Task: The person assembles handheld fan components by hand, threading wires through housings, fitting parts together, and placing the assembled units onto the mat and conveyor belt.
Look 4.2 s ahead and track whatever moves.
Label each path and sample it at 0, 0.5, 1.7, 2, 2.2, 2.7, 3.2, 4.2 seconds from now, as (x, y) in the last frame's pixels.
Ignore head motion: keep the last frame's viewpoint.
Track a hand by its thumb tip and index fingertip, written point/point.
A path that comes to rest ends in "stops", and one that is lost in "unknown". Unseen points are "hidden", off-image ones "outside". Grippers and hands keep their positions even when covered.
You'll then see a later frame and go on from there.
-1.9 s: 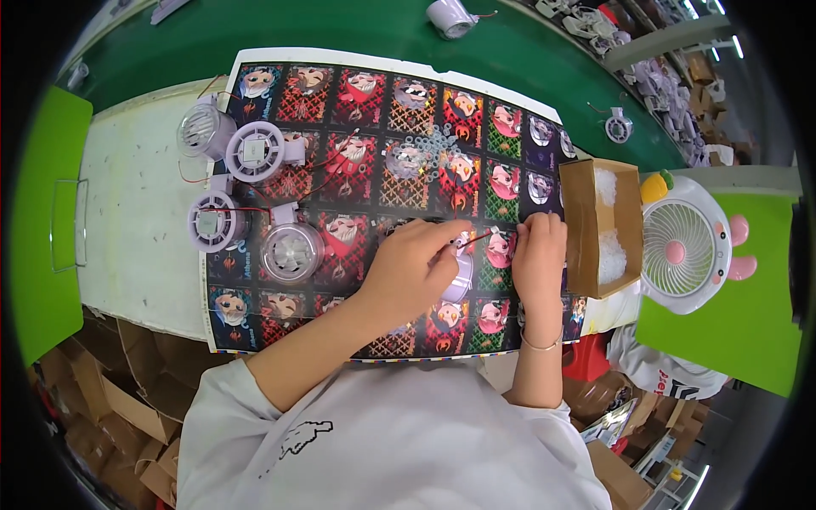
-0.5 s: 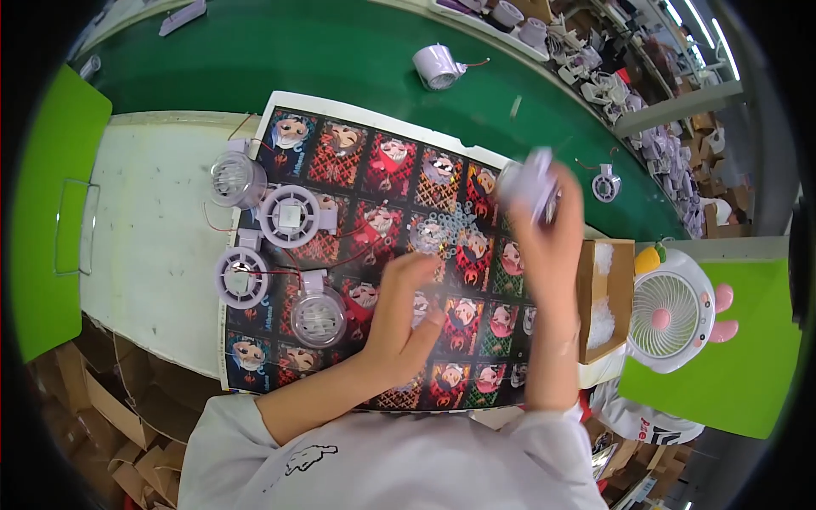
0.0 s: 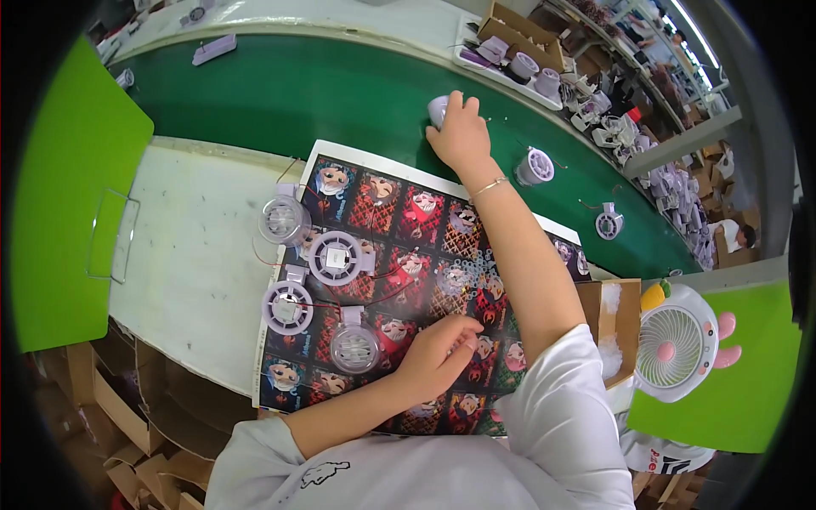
lilac fan head with wires: (442, 112) (468, 369) hidden hidden hidden hidden hidden (487, 377)
left hand: (470, 342)/(478, 329) (453, 345)/(464, 299) (481, 402)/(496, 387) (483, 390)/(493, 380) (483, 387)/(493, 379) (485, 380)/(490, 371) (485, 384)/(491, 376) (471, 363)/(484, 339)
right hand: (427, 134)/(455, 102) (444, 391)/(488, 338) (483, 283)/(486, 280) (482, 284)/(488, 286) (485, 284)/(490, 285) (510, 358)/(519, 346) (505, 389)/(511, 376) (491, 367)/(492, 357)

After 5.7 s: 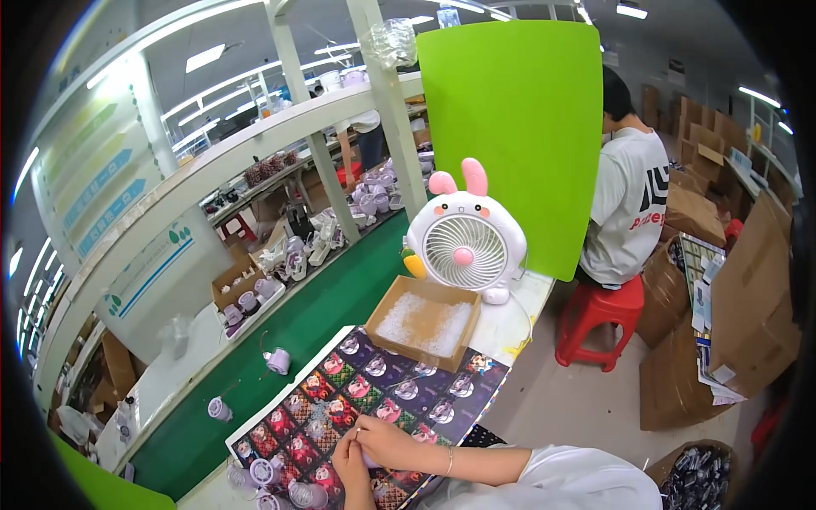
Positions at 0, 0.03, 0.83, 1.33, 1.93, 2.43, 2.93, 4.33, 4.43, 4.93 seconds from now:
lilac fan head with wires: (369, 456) (368, 456) (380, 457) (381, 455) (382, 455) (385, 449) (394, 454) (389, 458) (391, 459) (390, 449)
lilac fan head with wires: (365, 268) (365, 268) (365, 268) (365, 268) (365, 268) (365, 268) (365, 268) (351, 300) (312, 319) (268, 413)
thin metal pick tool: hidden hidden (398, 385) (377, 438) (365, 438) hidden hidden (396, 380) stops
left hand: (353, 441)/(358, 431) (354, 440)/(358, 430) (373, 453)/(369, 436) (375, 450)/(369, 433) (371, 446)/(366, 429) (371, 443)/(371, 430) (384, 442)/(382, 429) (381, 449)/(383, 435) (381, 450)/(383, 436) (382, 444)/(383, 429)
right hand: (360, 443)/(360, 440) (359, 442)/(360, 439) (410, 385)/(411, 378) (395, 446)/(393, 436) (381, 439)/(377, 437) (391, 412)/(390, 411) (259, 399)/(249, 383) (362, 297)/(360, 286) (328, 321)/(321, 303) (297, 419)/(272, 394)

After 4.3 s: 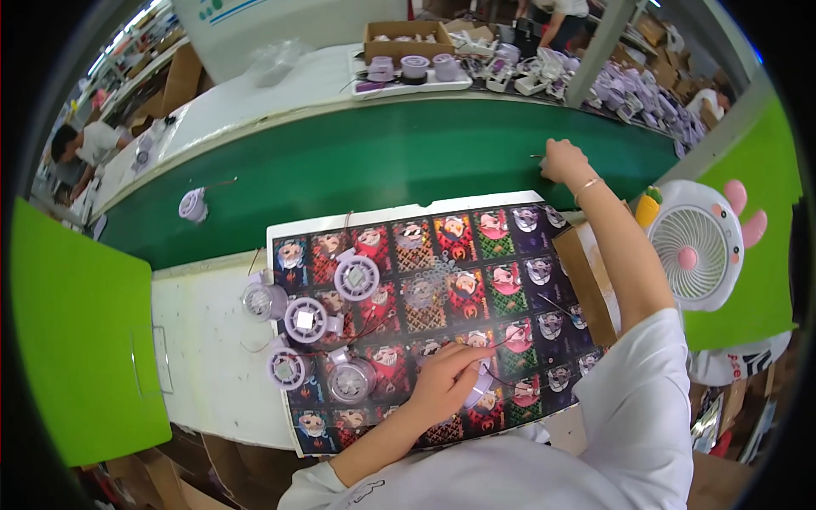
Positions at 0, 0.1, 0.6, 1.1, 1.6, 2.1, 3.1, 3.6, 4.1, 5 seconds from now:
lilac fan head with wires: (477, 382) (477, 384) (486, 373) (490, 388) (470, 414) (470, 395) (468, 352) (467, 350) (467, 351) (480, 359)
lilac fan head with wires: (546, 163) (507, 150) (391, 234) (383, 241) stops
left hand: (475, 365)/(491, 352) (474, 366)/(489, 352) (480, 361)/(497, 346) (477, 390)/(488, 367) (482, 437)/(493, 429) (477, 394)/(482, 380) (501, 380)/(510, 363) (503, 380)/(511, 359) (503, 383)/(511, 359) (485, 355)/(490, 339)
right hand: (547, 165)/(550, 152) (506, 162)/(510, 136) (407, 266)/(398, 212) (497, 405)/(496, 368) (428, 373)/(424, 361) (516, 413)/(518, 406) (509, 379)/(518, 367) (521, 370)/(526, 361) (519, 371)/(524, 358) (548, 323)/(544, 331)

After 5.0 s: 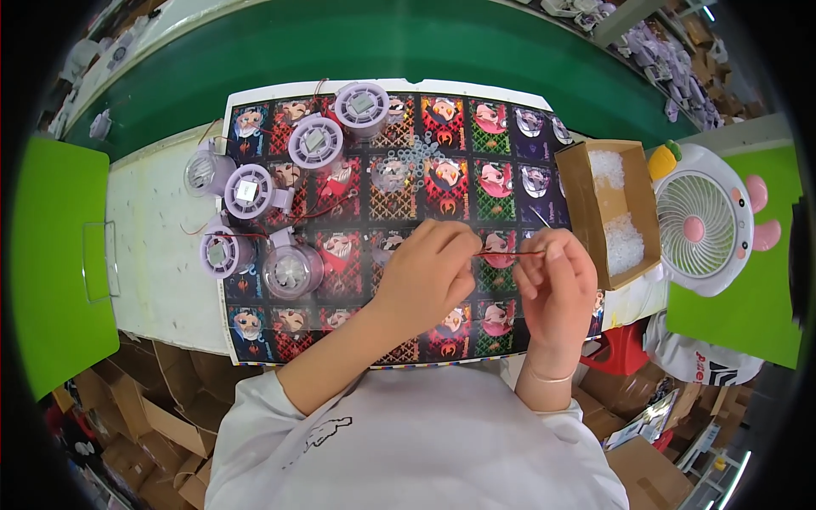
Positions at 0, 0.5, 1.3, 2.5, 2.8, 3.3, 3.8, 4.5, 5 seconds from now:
lilac fan head with wires: (451, 268) (454, 274) (454, 277) (453, 279) (447, 279) (455, 273) (455, 276) (452, 271) (462, 75)
thin metal pick tool: (542, 221) (542, 221) (542, 221) (542, 221) (542, 221) (512, 241) (474, 266) (509, 243) (518, 237)
left hand: (461, 268)/(471, 249) (460, 266)/(474, 242) (467, 267)/(480, 246) (464, 267)/(482, 244) (464, 268)/(482, 238) (458, 260)/(482, 237) (457, 256)/(476, 233) (458, 248)/(474, 232) (425, 233)/(415, 186)
right hand: (547, 245)/(540, 253) (480, 259)/(478, 245) (478, 268)/(477, 254) (478, 266)/(475, 255) (473, 264)/(472, 252) (534, 239)/(537, 239) (483, 279)/(481, 264) (518, 246)/(511, 240) (476, 105)/(496, 61)

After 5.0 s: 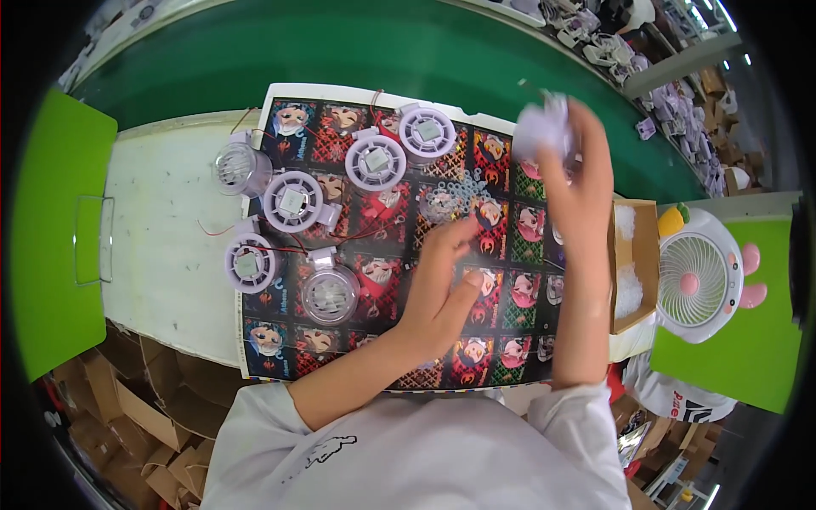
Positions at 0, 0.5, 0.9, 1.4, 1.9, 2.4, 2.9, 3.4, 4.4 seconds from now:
lilac fan head with wires: (542, 131) (508, 76) stops
lilac fan head with wires: (427, 133) (438, 132) (454, 312) hidden hidden hidden (466, 317) (462, 324) (466, 314)
thin metal pick tool: (553, 285) (564, 282) (572, 279) (572, 279) (572, 279) (572, 279) (572, 279) (556, 268) (482, 299)
left hand: (475, 272)/(469, 224) (475, 271)/(489, 259) (450, 316)/(457, 265) (427, 325)/(448, 310) (467, 337)/(486, 322) (471, 339)/(483, 320) (456, 308)/(473, 282) (454, 309)/(475, 285) (455, 297)/(470, 277)
right hand: (536, 156)/(561, 116) (434, 168)/(434, 116) (456, 344)/(469, 295) (470, 232)/(468, 224) (489, 349)/(508, 346) (497, 334)/(509, 318) (495, 301)/(489, 292) (554, 269)/(558, 258) (488, 302)/(487, 297)

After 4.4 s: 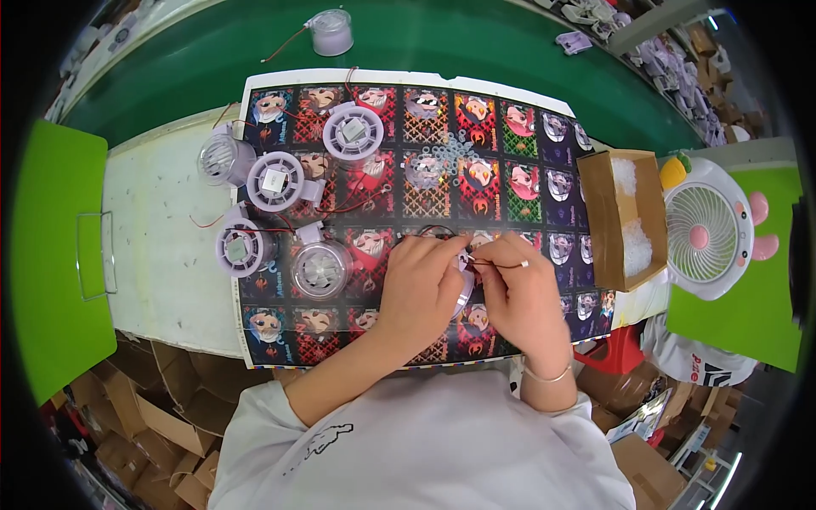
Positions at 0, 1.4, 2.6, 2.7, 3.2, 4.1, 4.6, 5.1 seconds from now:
lilac fan head with wires: (462, 280) (407, 271) (446, 270) (446, 267) (445, 278) (443, 276) (449, 275) (449, 285)
thin metal pick tool: (473, 260) hidden hidden hidden (542, 251) (456, 263) (457, 251) (561, 216)
left hand: (449, 264)/(462, 242) (470, 309)/(487, 289) (435, 258)/(448, 234) (434, 257)/(447, 233) (436, 265)/(452, 232) (437, 263)/(448, 230) (434, 257)/(450, 230) (424, 263)/(451, 241)
right hand: (484, 265)/(481, 260) (463, 225)/(467, 217) (519, 240)/(507, 247) (515, 237)/(503, 243) (460, 265)/(452, 247) (462, 275)/(469, 271) (472, 264)/(467, 255) (481, 294)/(488, 239)

